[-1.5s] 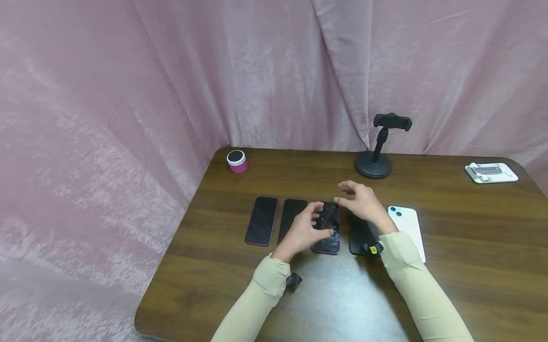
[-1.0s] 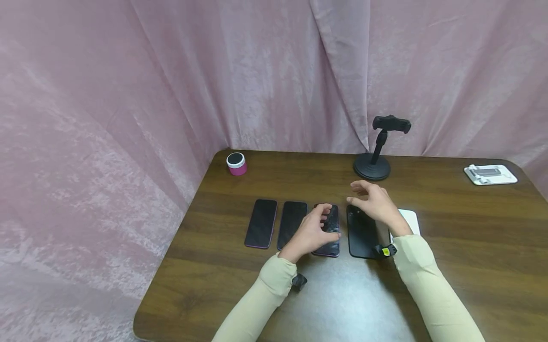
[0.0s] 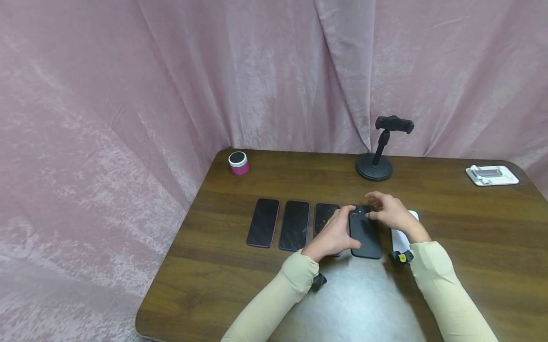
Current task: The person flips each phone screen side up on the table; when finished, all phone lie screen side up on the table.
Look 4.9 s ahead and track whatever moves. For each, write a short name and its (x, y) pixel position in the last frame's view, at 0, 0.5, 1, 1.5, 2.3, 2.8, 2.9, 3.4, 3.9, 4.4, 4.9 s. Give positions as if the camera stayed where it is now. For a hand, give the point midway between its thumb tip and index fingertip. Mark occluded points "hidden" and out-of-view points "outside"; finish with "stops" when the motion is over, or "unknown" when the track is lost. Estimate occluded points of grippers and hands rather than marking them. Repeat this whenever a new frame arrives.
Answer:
left hand: (355, 226) (362, 237) (359, 238) (359, 238) (358, 240) (359, 242) (359, 242) (360, 237) (368, 238) (367, 229) (361, 228)

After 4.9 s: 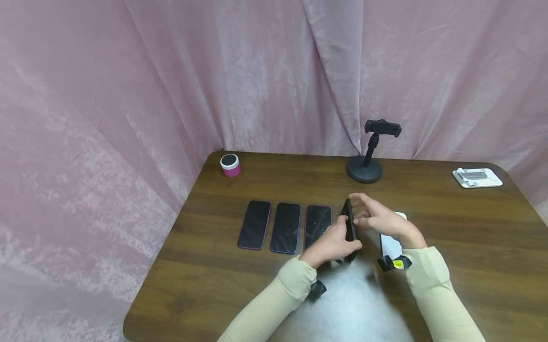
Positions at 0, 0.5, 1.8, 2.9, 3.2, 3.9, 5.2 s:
left hand: (351, 229) (350, 235) (342, 235) (350, 237) (351, 239) (356, 227) (383, 233)
right hand: (349, 208) (343, 212) (351, 220) (352, 221) (352, 221) (359, 209) (392, 207)

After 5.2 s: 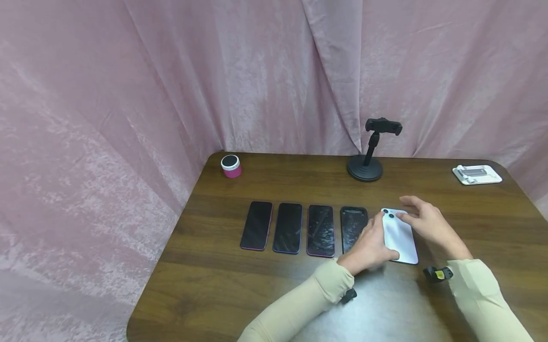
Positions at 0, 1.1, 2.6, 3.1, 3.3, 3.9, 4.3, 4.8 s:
left hand: (386, 231) (395, 247) (394, 248) (397, 250) (399, 251) (412, 248) (412, 239) (405, 231)
right hand: (394, 205) (395, 217) (395, 213) (401, 214) (404, 215) (404, 214) (400, 213) (395, 205)

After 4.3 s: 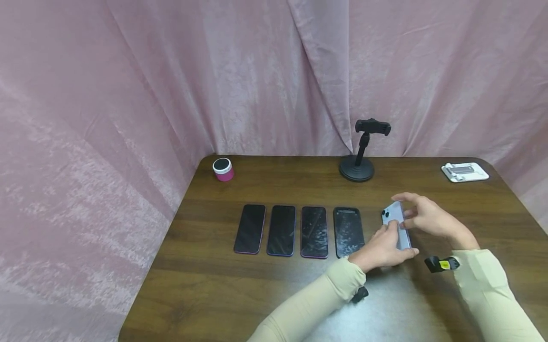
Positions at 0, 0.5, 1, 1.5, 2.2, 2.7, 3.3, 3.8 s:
white-backed smartphone: (397, 228) (391, 226) (386, 231) (389, 235) (384, 234) (384, 233) (383, 234) hidden
left hand: (403, 238) (396, 230) (387, 235) (381, 238) (381, 238) (384, 240) (384, 242) unknown
right hand: (391, 212) (387, 204) (375, 209) (375, 215) stops

